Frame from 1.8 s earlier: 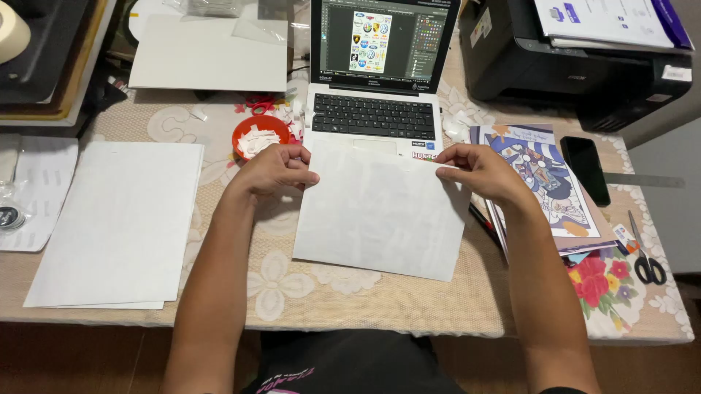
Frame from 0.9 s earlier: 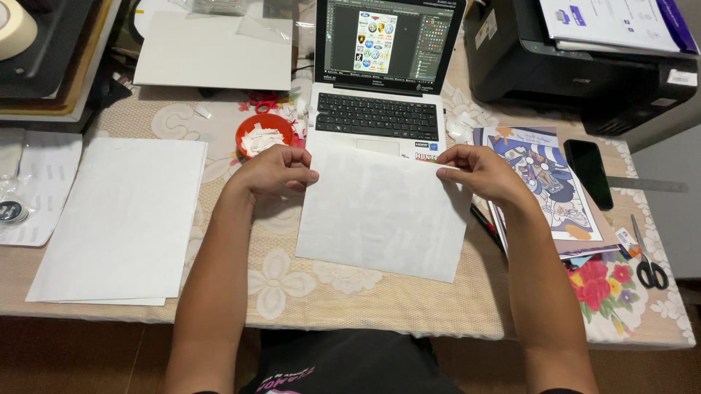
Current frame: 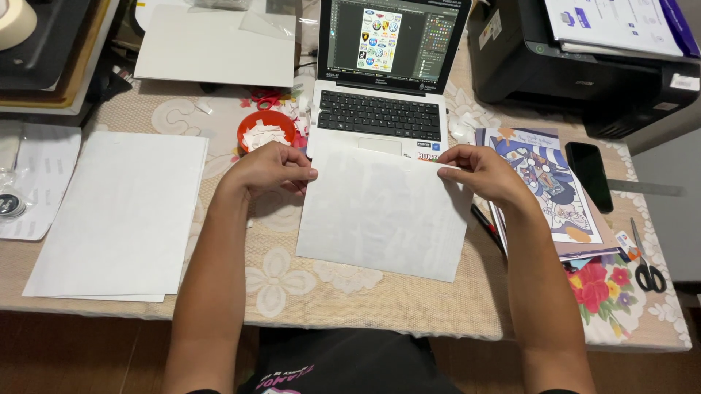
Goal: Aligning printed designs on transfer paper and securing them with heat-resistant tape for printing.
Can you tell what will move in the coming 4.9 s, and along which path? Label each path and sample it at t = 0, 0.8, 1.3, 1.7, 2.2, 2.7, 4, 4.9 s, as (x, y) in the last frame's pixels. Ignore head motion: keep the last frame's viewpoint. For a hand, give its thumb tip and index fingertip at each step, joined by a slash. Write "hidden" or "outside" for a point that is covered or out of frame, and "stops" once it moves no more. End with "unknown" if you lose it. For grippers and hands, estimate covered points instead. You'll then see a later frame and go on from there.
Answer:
white transfer sheet with backing panel: (382, 213) (381, 212) (381, 212) (381, 214) (381, 211) (369, 201) (339, 149) (40, 117)
left hand: (310, 176)/(312, 175) (307, 177)/(308, 175) (310, 177)/(310, 182) (309, 168)/(311, 162) (312, 164)/(312, 154) (303, 149)/(302, 142) (243, 103)/(239, 102) outside
right hand: (441, 177)/(438, 166) (440, 176)/(437, 165) (438, 175)/(435, 164) (437, 171)/(431, 164) (435, 171)/(432, 163) (444, 175)/(443, 166) (430, 182)/(430, 163) (417, 184)/(415, 173)

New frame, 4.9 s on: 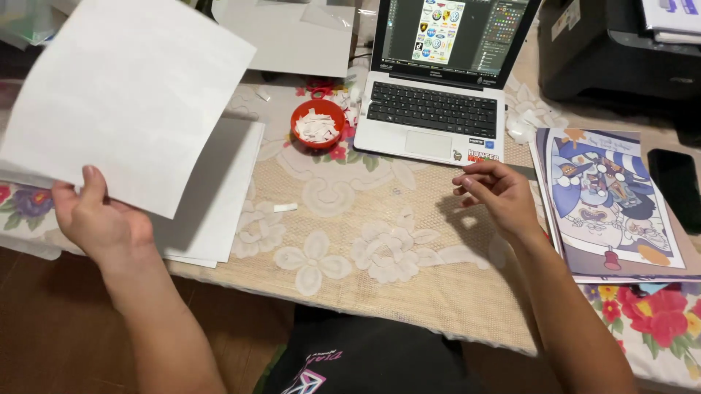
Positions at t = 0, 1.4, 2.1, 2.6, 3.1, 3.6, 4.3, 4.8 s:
white transfer sheet with backing panel: (131, 98) (183, 177) (231, 176) stops
glossy white panel: (287, 36) (287, 36) (287, 36) (289, 34) (289, 32) (288, 33) outside (460, 227)
left hand: (95, 170)/(77, 166) (158, 229)/(117, 248) (294, 105)/(286, 80) (292, 66)/(296, 71) (291, 70)/(301, 55) (286, 63)/(298, 53) outside (406, 257)/(415, 251)
right hand: (464, 183)/(464, 172) (454, 191)/(455, 180) (451, 196)/(451, 187) (449, 197)/(448, 189) (448, 198)/(447, 190) (448, 198)/(447, 190) (448, 196)/(446, 191) (538, 175)/(499, 151)

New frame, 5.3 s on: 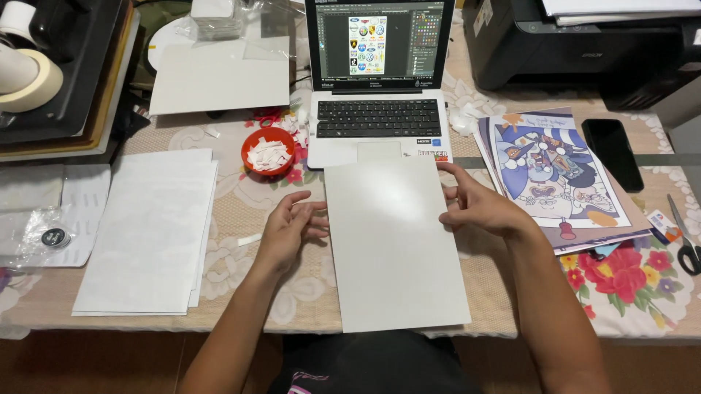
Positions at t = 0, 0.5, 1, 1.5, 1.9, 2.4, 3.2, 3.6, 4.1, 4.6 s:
glossy white panel: (396, 243) (398, 247) (385, 237) (369, 245) (356, 261) stops
cartoon print transfer sheet: (554, 175) (554, 175) (554, 175) (551, 178) (551, 176) (555, 177) (447, 198) (380, 182) (365, 200) (341, 191)
left hand: (308, 206)/(310, 195) (346, 206)/(324, 182) (336, 202)/(328, 183) (340, 208)/(338, 193) (337, 212)/(322, 193) (338, 212)/(323, 194) (363, 227)/(345, 188) (370, 225)/(357, 188) (314, 182)/(318, 176) (301, 173)/(307, 161)
right hand: (444, 221)/(436, 169) (435, 230)/(424, 178) (444, 223)/(444, 197) (565, 259)/(551, 227) (563, 258)/(546, 219) (591, 241)/(575, 224) (449, 150)/(446, 137) (418, 118)/(409, 102) (411, 175)/(458, 105) (413, 194)/(411, 174)

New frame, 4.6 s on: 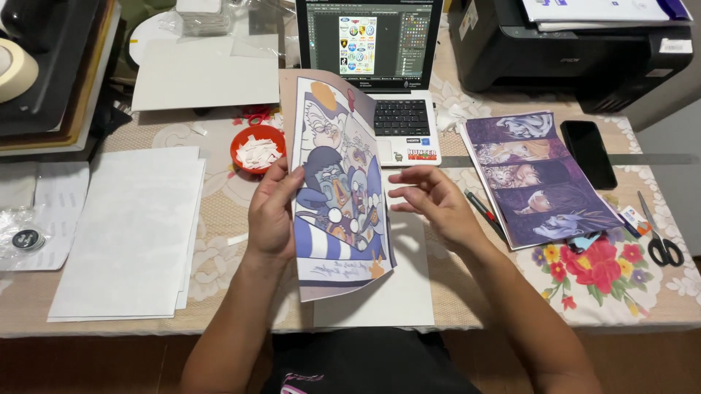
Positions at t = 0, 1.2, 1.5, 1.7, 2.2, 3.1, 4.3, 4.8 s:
cartoon print transfer sheet: (337, 186) (369, 245) (372, 245) (372, 247) (377, 237) (397, 172) (365, 208) (365, 209)
left hand: (297, 168)/(302, 156) (335, 215)/(316, 184) (343, 198)/(320, 171) (347, 196)/(321, 173) (350, 187)/(340, 156) (363, 191)/(351, 178) (307, 148)/(302, 131) (297, 147)/(294, 137)
right hand: (407, 190)/(404, 170) (420, 261)/(426, 227) (418, 261)/(429, 228) (415, 264)/(427, 230) (424, 214)/(433, 189) (422, 198)/(461, 165) (402, 300)/(428, 213) (402, 288)/(423, 232)

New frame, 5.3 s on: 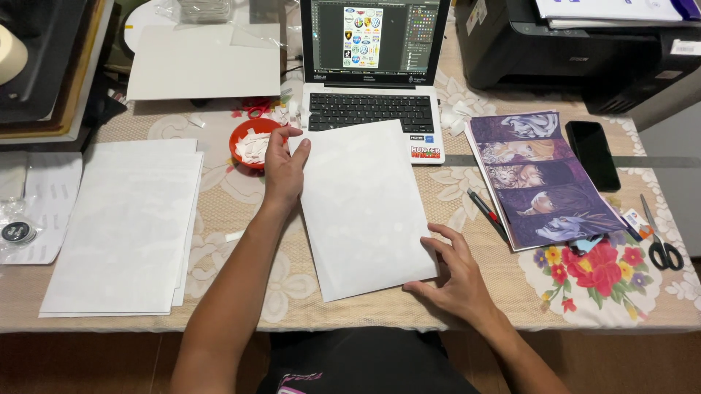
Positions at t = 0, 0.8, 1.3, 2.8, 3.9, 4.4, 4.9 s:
cartoon print transfer sheet: (364, 208) (358, 200) (352, 197) (396, 154) (406, 197) (383, 214) (388, 215)
left hand: (301, 140)/(296, 130) (281, 133)/(280, 124) (261, 132)/(265, 121) (356, 160)/(361, 147) (373, 195)/(373, 182) (322, 149)/(319, 126) (332, 143)/(330, 126)
right hand: (404, 286)/(424, 237) (415, 272)/(432, 250) (437, 266)/(439, 265) (431, 238)/(464, 210) (450, 172)/(473, 138) (415, 185)/(442, 134) (421, 148)/(435, 126)

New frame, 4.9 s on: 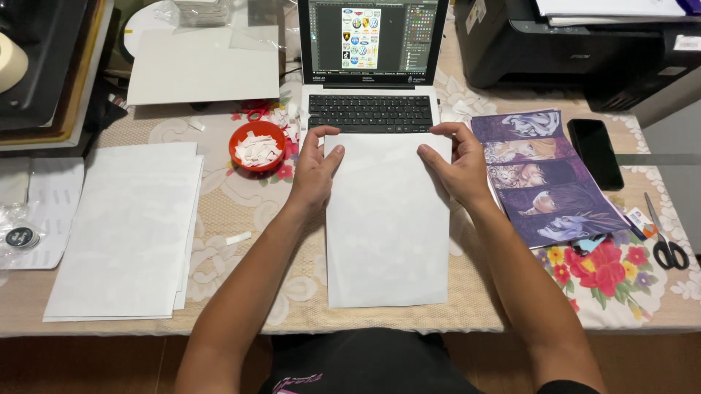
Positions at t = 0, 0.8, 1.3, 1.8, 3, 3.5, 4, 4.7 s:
cartoon print transfer sheet: (388, 219) (377, 231) stops
left hand: (331, 147)/(328, 130) (332, 159)/(329, 147) (334, 158)/(336, 149) (334, 159)/(335, 151) (330, 171)/(326, 165) (331, 169)/(315, 160) (307, 151)/(296, 147) (264, 156)/(258, 149)
right hand: (420, 151)/(434, 129) (397, 164)/(409, 146) (399, 167)/(410, 146) (409, 169)/(430, 148) (405, 177)/(419, 160) (406, 173)/(427, 153) (408, 170)/(433, 150) (413, 162)/(433, 150)

